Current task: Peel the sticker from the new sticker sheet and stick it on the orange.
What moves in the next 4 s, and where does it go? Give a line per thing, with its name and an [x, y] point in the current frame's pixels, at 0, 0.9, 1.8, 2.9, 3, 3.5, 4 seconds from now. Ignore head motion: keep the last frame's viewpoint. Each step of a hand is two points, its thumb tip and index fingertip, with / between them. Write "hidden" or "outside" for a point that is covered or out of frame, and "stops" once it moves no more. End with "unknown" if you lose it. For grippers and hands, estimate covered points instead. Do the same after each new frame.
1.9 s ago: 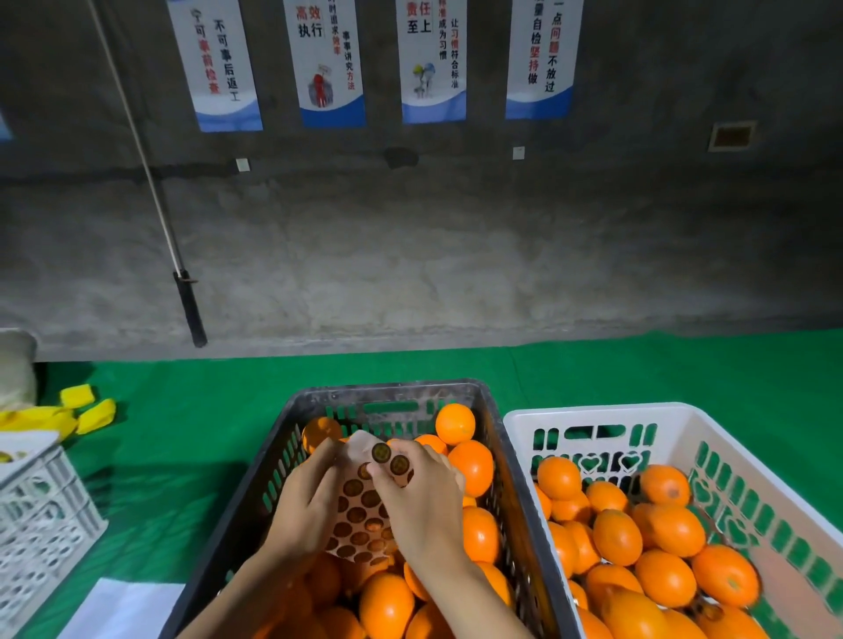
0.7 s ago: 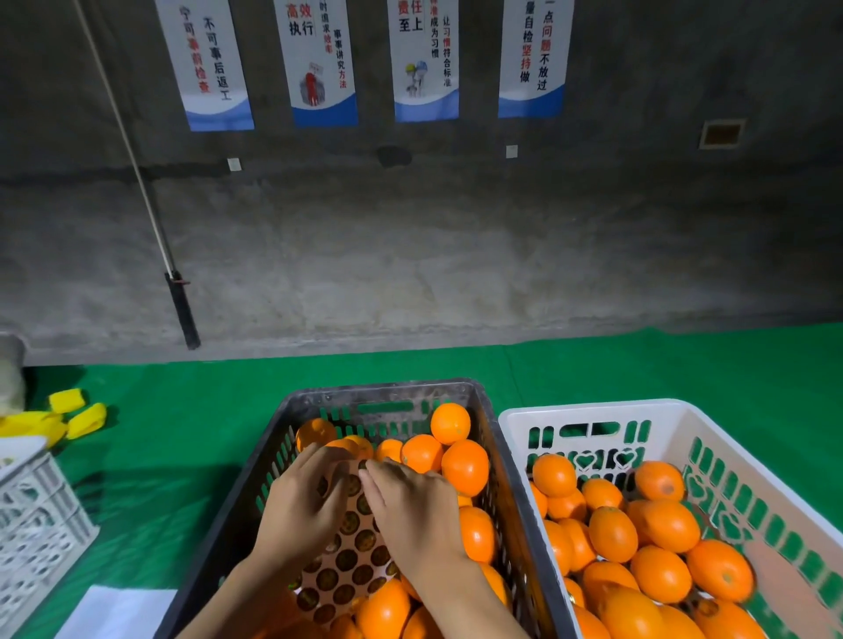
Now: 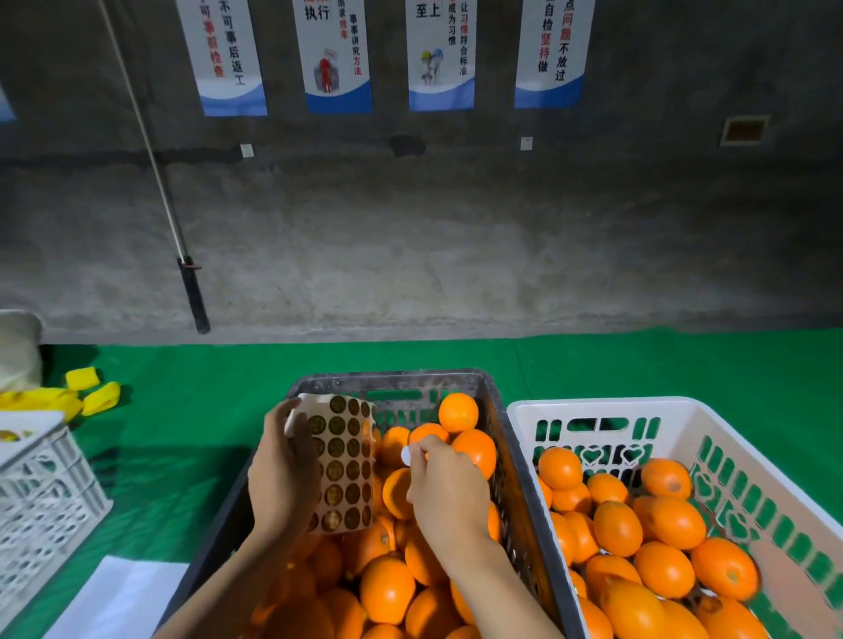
sticker sheet: [335, 461] [337, 454] [326, 453] [330, 454] [332, 455] [322, 446] [335, 455]
orange: [400, 493] [400, 493] [403, 490] [394, 475] [392, 474] [398, 402] [513, 415]
round sticker: [407, 455] hidden [408, 488] hidden hidden hidden hidden
left hand: [302, 418]/[298, 404] [302, 421]/[304, 405] [292, 423]/[301, 405] [300, 427]/[309, 409] [300, 427]/[309, 410] [288, 419]/[296, 399] [309, 432]/[316, 408]
right hand: [410, 439]/[413, 449] [407, 486]/[400, 489] [422, 493]/[429, 460] [423, 476]/[406, 435] [411, 469]/[399, 442] [387, 408]/[404, 415] [543, 422]/[476, 407]

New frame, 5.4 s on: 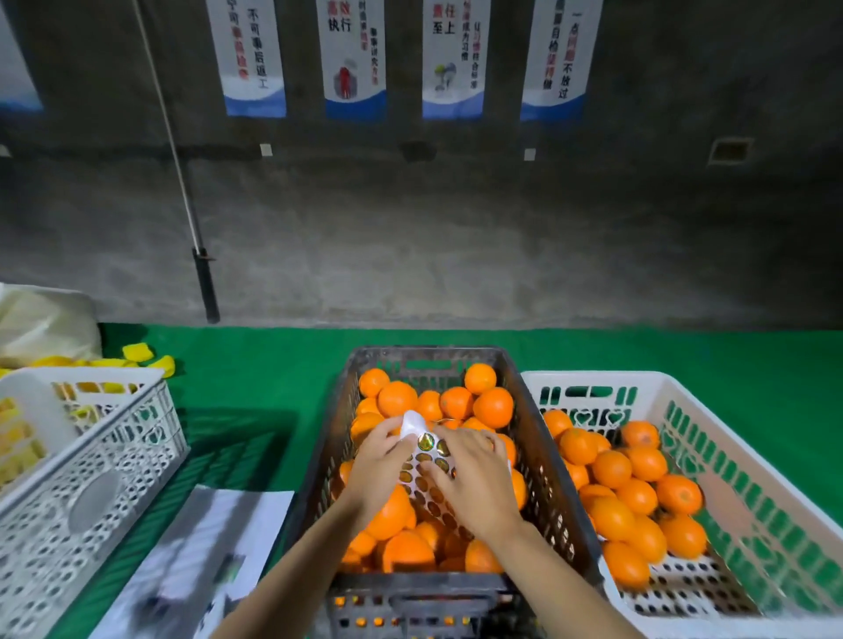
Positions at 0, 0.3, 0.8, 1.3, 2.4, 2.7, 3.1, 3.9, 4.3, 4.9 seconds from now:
sticker sheet: [425, 468] [420, 439] [443, 403] [433, 430] [424, 426] [395, 406] [399, 422] [402, 433] [386, 412] [418, 451]
orange: [387, 513] [387, 513] [387, 513] [387, 513] [387, 513] [387, 513] [387, 513] [394, 517] [419, 486] [519, 435]
round sticker: hidden hidden hidden hidden [440, 461] [412, 484] [395, 498] [394, 498] hidden hidden
left hand: [412, 438]/[411, 420] [417, 444]/[404, 406] [400, 433]/[401, 434] [406, 447]/[412, 442] [381, 396]/[388, 407] [351, 400]/[356, 405] [348, 407]/[354, 417] [361, 410]/[365, 416] [332, 410]/[341, 416] [383, 417]/[384, 424]
right hand: [422, 463]/[429, 432] [438, 457]/[437, 443] [462, 446]/[484, 409] [435, 460]/[432, 442] [453, 442]/[449, 437] [419, 479]/[414, 483] [402, 495]/[405, 498] [380, 503]/[394, 487] [386, 471]/[418, 461] [540, 435]/[495, 434]

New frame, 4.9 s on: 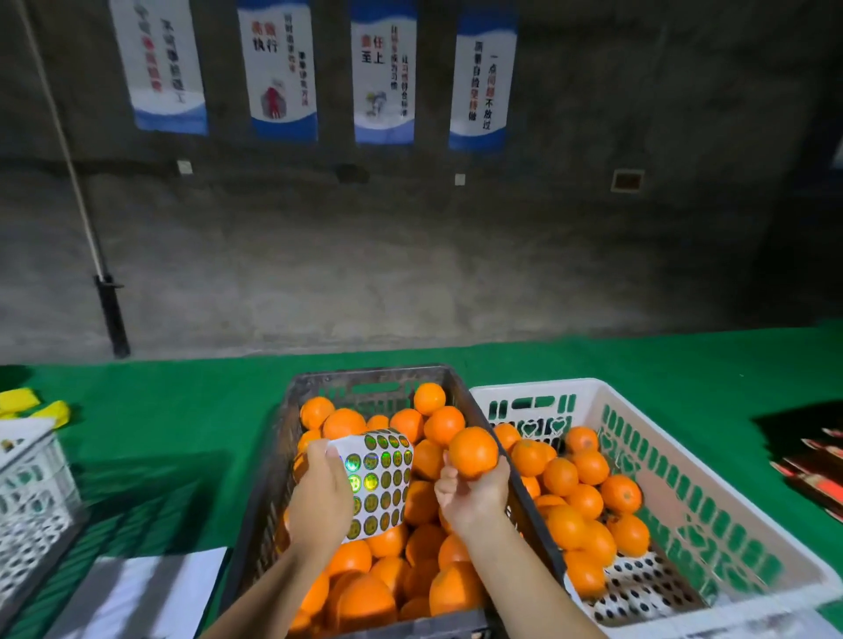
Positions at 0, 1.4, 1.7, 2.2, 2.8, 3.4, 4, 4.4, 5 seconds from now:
sticker sheet: [371, 482] [400, 450] [401, 453] [391, 466] [422, 429] [420, 439] [417, 447] [423, 448] [413, 480]
orange: [473, 452] [537, 498] stops
orange: [386, 538] [386, 538] [386, 538] [386, 538] [386, 538] [386, 538] [393, 542] [399, 537] [383, 438]
round sticker: hidden hidden hidden hidden [355, 474] hidden hidden hidden [379, 429]
left hand: [330, 450]/[332, 457] [364, 456]/[359, 442] [398, 475]/[395, 453] [395, 480]/[403, 479] [370, 462]/[377, 458] [376, 512]/[373, 514] [402, 548]/[397, 494] [406, 551]/[408, 493] [400, 464]/[373, 415]
right hand: [495, 450]/[451, 454] [405, 465]/[413, 465] [406, 471]/[421, 485] [397, 480]/[415, 496] [431, 463]/[430, 471] [430, 465]/[431, 473] [427, 471]/[428, 474] [432, 470]/[432, 474] [419, 479]/[437, 417]

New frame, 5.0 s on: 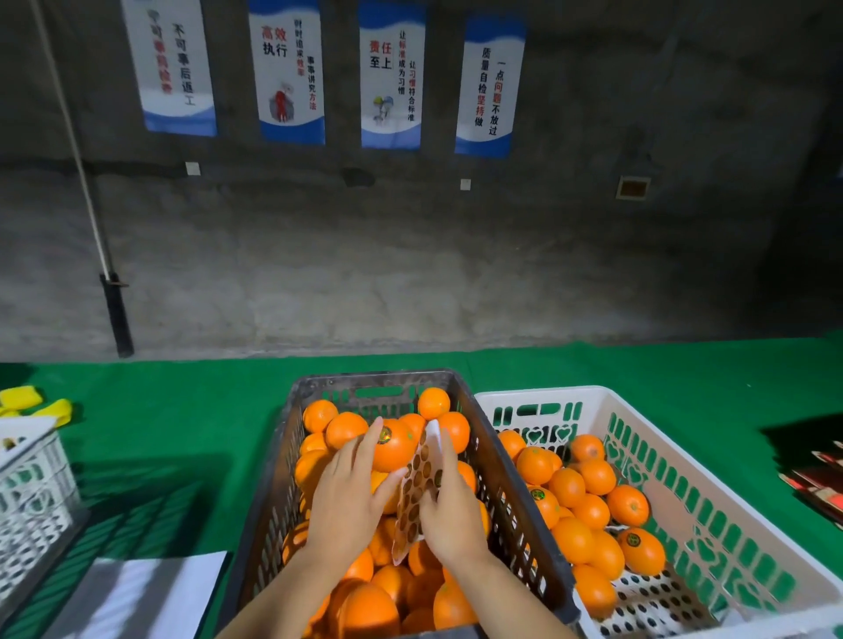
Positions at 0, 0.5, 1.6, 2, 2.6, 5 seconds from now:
sticker sheet: [418, 487] [400, 523] [448, 474] [434, 464] [408, 475] [419, 509]
orange: [391, 445] [408, 460] [542, 463] [661, 635] stops
round sticker: [383, 435] [412, 458] hidden hidden hidden hidden
left hand: [405, 471]/[377, 420] [392, 506]/[395, 442] [399, 521]/[436, 491] [373, 493]/[395, 461] [358, 482]/[379, 436] [399, 469]/[410, 467]
right hand: [423, 487]/[443, 423] [383, 478]/[383, 465] [520, 451]/[470, 454] [456, 463]/[481, 443] [437, 473]/[450, 445] [408, 474]/[416, 447]

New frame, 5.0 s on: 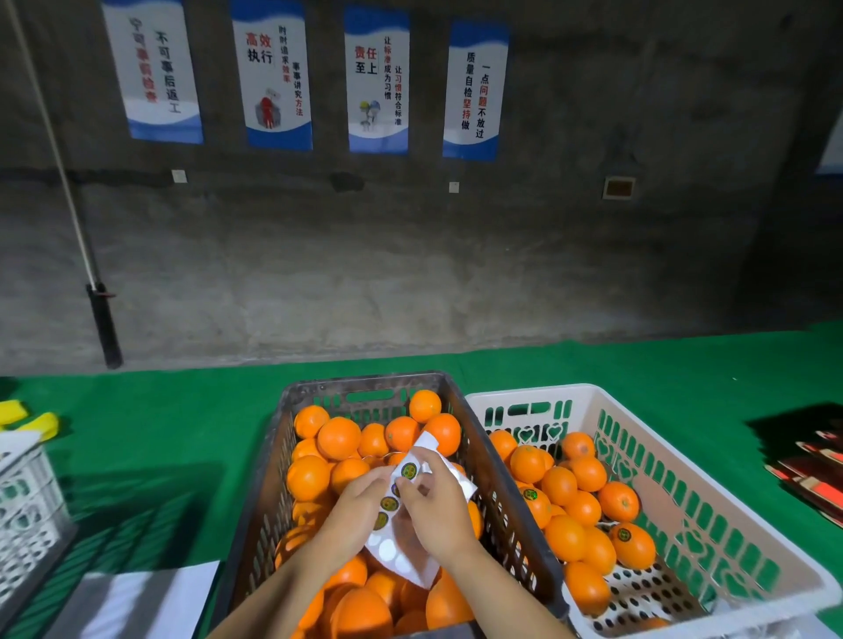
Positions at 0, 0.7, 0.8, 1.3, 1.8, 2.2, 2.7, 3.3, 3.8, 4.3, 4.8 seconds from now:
sticker sheet: [410, 511] [436, 472] [440, 469] [442, 469] [440, 476] [439, 479] [440, 490] [424, 505] [441, 481] [403, 477] [405, 466]
orange: [449, 602] [449, 602] [449, 602] [449, 602] [455, 603] [456, 600] [392, 460] [406, 474] [426, 454] [444, 438] [519, 440]
round sticker: hidden hidden [421, 522] [457, 587] hidden hidden hidden [400, 475] [430, 439] [456, 420] hidden
left hand: [389, 472]/[400, 470] [397, 491]/[400, 495] [422, 514]/[417, 522] [466, 595]/[458, 574] [467, 580]/[430, 597] [474, 586]/[420, 605] [370, 435]/[398, 481] [396, 464]/[381, 456] [434, 519]/[405, 451] [368, 539]/[383, 487] [360, 522]/[376, 462]
right hand: [399, 477]/[406, 449] [447, 458]/[445, 429] [458, 459]/[454, 428] [462, 449]/[458, 432] [460, 453]/[454, 438] [458, 454]/[453, 438] [453, 470]/[446, 442] [390, 503]/[405, 453] [413, 466]/[420, 453] [438, 444]/[437, 435] [528, 439]/[480, 449]

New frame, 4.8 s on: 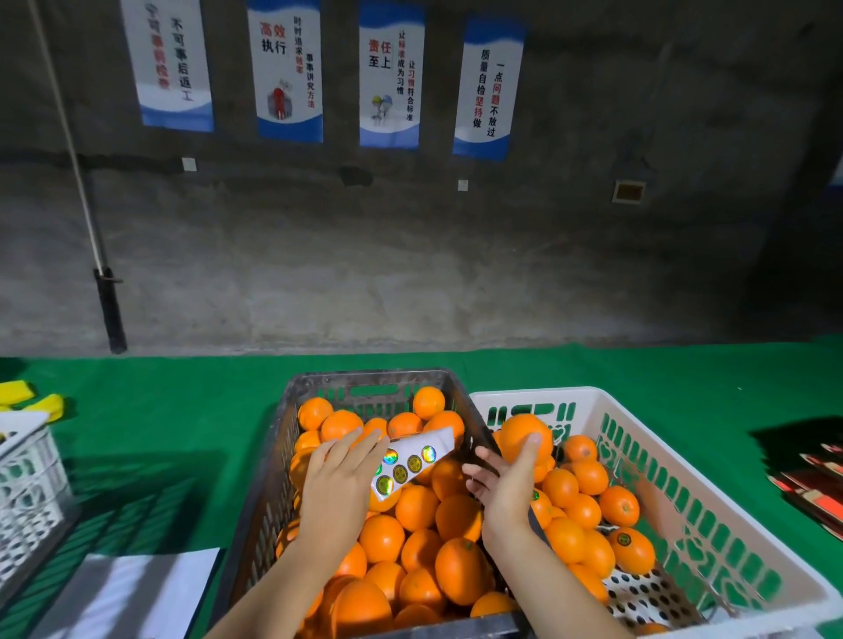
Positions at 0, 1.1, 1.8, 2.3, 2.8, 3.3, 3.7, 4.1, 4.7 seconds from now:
sticker sheet: [408, 461] [427, 478] [390, 468] [409, 493] [405, 517] [407, 516] [399, 483] [368, 459] [365, 459]
orange: [524, 440] [612, 628] [612, 628] [612, 628] [612, 628] [612, 628] [612, 628] hidden hidden
round sticker: hidden hidden hidden hidden hidden hidden [449, 455] [442, 525] hidden
left hand: [362, 515]/[380, 456] [430, 492]/[410, 451] [391, 470]/[406, 467] [402, 468]/[411, 460] [400, 477]/[420, 473] [397, 477]/[420, 473] [375, 458]/[384, 440] [367, 462]/[376, 441] [363, 457]/[371, 439]
right hand: [533, 439]/[484, 447] [454, 459]/[451, 458] [415, 504]/[404, 492] [420, 468]/[418, 444] [412, 478]/[403, 456] [418, 479]/[398, 462] [451, 455]/[450, 449] [441, 510]/[437, 511] [459, 559]/[444, 550]

